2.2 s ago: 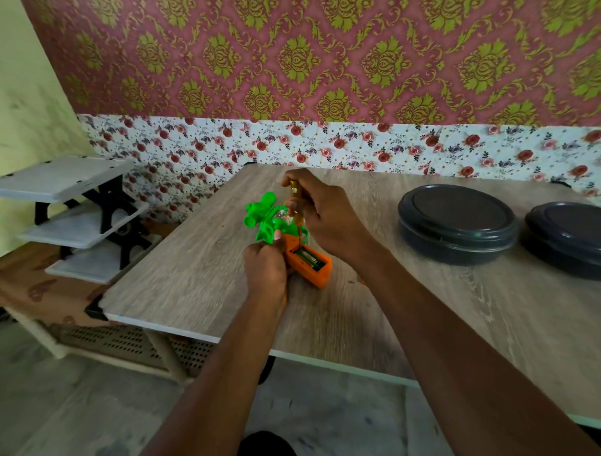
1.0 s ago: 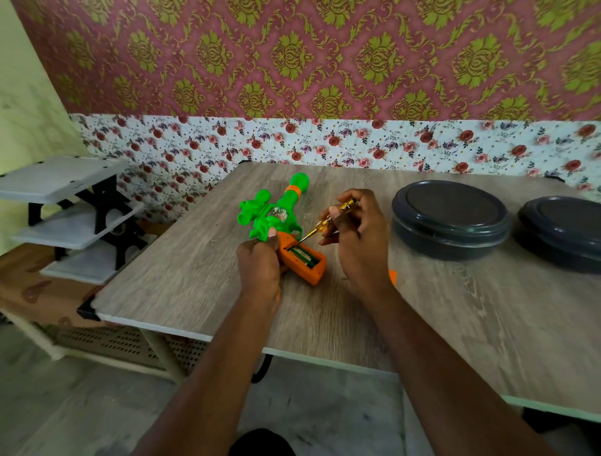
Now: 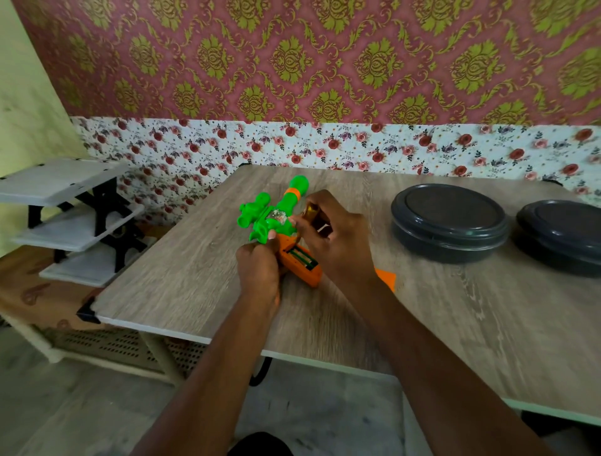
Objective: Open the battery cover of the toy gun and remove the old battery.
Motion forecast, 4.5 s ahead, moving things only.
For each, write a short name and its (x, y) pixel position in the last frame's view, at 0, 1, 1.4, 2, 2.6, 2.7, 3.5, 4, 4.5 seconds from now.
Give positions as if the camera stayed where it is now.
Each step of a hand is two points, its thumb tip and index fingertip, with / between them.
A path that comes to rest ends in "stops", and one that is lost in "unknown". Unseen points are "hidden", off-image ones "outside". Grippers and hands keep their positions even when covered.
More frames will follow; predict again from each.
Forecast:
yellow-handled screwdriver: (306, 219) (299, 209) (307, 222) (303, 220) (285, 204) (284, 201) (278, 211) (282, 208) (288, 170)
right hand: (295, 213)/(307, 203) (287, 199)/(300, 191) (300, 211)/(314, 207) (291, 215)/(305, 204) (264, 195)/(275, 179) (264, 191)/(274, 176) (261, 199)/(268, 190) (266, 190)/(271, 177) (276, 170)/(286, 173)

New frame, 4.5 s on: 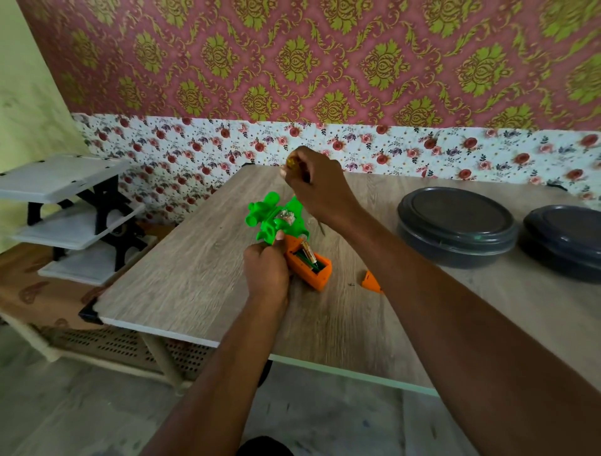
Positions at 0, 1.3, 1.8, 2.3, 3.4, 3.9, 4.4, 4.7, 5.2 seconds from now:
yellow-handled screwdriver: (296, 171) (316, 214) (341, 220) (341, 227) (348, 237) (347, 234) (342, 238) (358, 248) (353, 213)
copper and black AA battery: (309, 255) hidden (330, 239) stops
right hand: (284, 171)/(293, 174) (318, 225)/(315, 214) (340, 209)/(338, 201) (338, 220)/(346, 185) (350, 228)/(359, 214) (348, 224)/(354, 208) (335, 229)/(349, 215) (351, 239)/(370, 230) (354, 202)/(358, 184)

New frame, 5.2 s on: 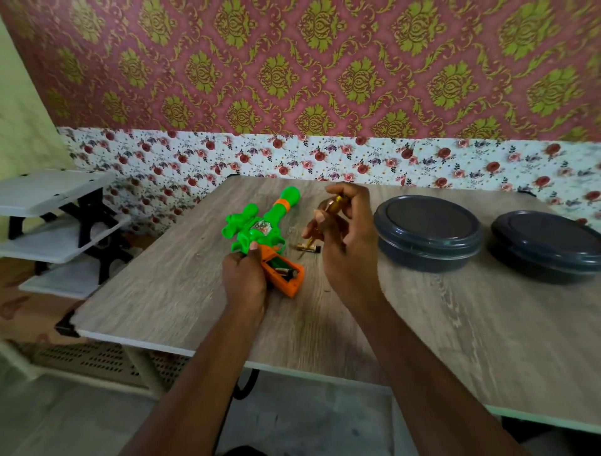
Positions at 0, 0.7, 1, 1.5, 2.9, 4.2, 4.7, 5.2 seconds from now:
green and orange toy gun: (260, 233) (263, 231) (268, 225) (251, 229) (242, 228) (236, 238) (231, 244) (231, 244)
yellow-handled screwdriver: (321, 222) (316, 224) (313, 239) (293, 226) (285, 229) stops
copper and black AA battery: (284, 272) (302, 247) (305, 261) stops
copper and black AA battery: hidden hidden hidden hidden (266, 257) (296, 263) (298, 268) (304, 268)
left hand: (255, 240)/(264, 256) (257, 235)/(267, 258) (266, 233)/(267, 256) (239, 239)/(247, 257) (243, 250)/(247, 245) (258, 245)/(241, 263) (245, 258)/(238, 276) (283, 243)/(284, 240)
right hand: (323, 211)/(326, 195) (307, 244)/(312, 234) (314, 259)/(312, 250) (308, 230)/(290, 224) (275, 254)/(274, 254) (308, 260)/(297, 252) (305, 260)/(306, 255) (346, 243)/(349, 227)

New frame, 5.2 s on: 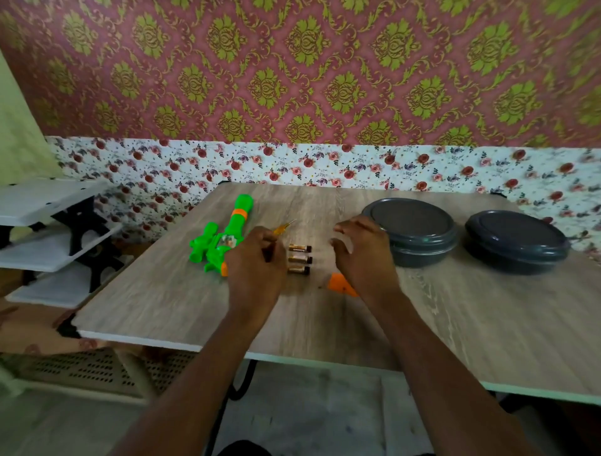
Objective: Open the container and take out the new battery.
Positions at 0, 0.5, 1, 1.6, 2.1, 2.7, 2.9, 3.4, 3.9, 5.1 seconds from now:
round translucent plastic container: (415, 248) (404, 240) (382, 227) (363, 223) (360, 227) (356, 233) (360, 232) (356, 226) (356, 229) (364, 237)
round dark grey lid: (410, 219) (410, 216) (390, 204) (375, 202) (372, 207) (365, 209) (368, 210) (371, 206) (371, 208) (375, 212)
left hand: (276, 243)/(277, 241) (362, 225)/(359, 211) (355, 215)/(336, 207) (369, 217)/(354, 206) (358, 222)/(361, 210) (359, 224)/(346, 209) (361, 221)/(346, 210) (366, 229)/(334, 199) (364, 229)/(333, 198) (359, 228)/(338, 201)
right hand: (334, 242)/(337, 227) (398, 254)/(394, 233) (397, 229)/(403, 207) (394, 222)/(404, 205) (388, 226)/(396, 208) (390, 233)/(392, 211) (399, 236)/(396, 211) (386, 228)/(391, 212) (382, 229)/(387, 213) (351, 255)/(379, 214)

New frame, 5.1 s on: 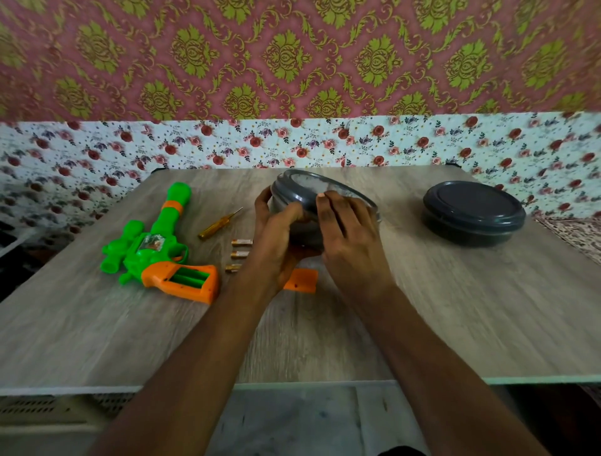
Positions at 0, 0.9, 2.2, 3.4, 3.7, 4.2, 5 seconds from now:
copper and black AA battery: (234, 268) (234, 268) (234, 268) (248, 261) hidden hidden hidden
round translucent plastic container: (315, 224) (305, 217) (339, 228) (339, 230) (340, 230) (338, 230) (344, 233)
round dark grey lid: (325, 194) (338, 171) (351, 181) stops
left hand: (308, 214)/(284, 183) (266, 208)/(258, 191) (290, 200)/(291, 202) (249, 268)/(262, 241) (259, 245)/(258, 233) (268, 235)/(269, 216) (342, 229)/(341, 224)
right hand: (301, 245)/(328, 195) (354, 169)/(353, 162) (397, 218)/(381, 221) (394, 213)/(389, 200) (394, 211)/(388, 199) (390, 210)/(388, 199) (387, 211)/(384, 198)

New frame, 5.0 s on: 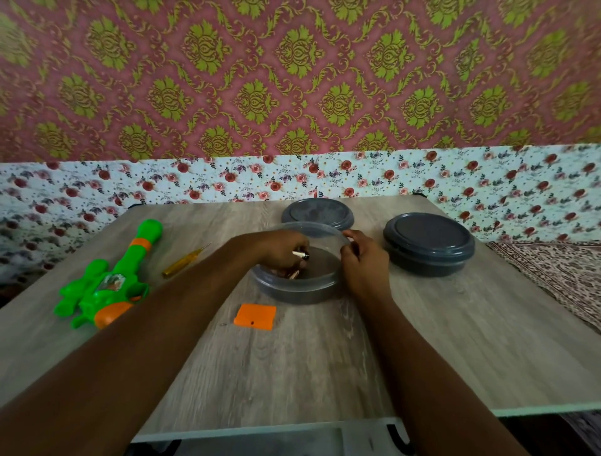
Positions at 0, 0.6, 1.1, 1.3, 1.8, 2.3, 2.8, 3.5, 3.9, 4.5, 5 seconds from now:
round translucent plastic container: (305, 266) (305, 261) (302, 263) (305, 263) (306, 263) (308, 261) (306, 260) (311, 270) (315, 279) (312, 278) (309, 274)
round dark grey lid: (317, 213) (317, 213) (307, 216) (295, 217) (290, 215) (282, 210) (275, 194) (302, 230) (307, 238) stops
left hand: (304, 262)/(305, 257) (280, 218)/(292, 211) (276, 228)/(279, 225) (273, 235)/(270, 228) (283, 241)/(283, 223) (284, 226)/(287, 210) (271, 204)/(265, 193) (291, 253)/(293, 237) (302, 268)/(308, 252) (299, 279)/(296, 243) (280, 225)/(264, 238)
right hand: (344, 244)/(343, 232) (348, 244)/(346, 231) (348, 247)/(346, 231) (349, 246)/(347, 231) (349, 245)/(348, 231) (351, 242)/(351, 231) (351, 241)/(353, 226) (352, 221)/(348, 241) (347, 232)/(346, 225) (342, 235)/(347, 224) (346, 232)/(352, 222)

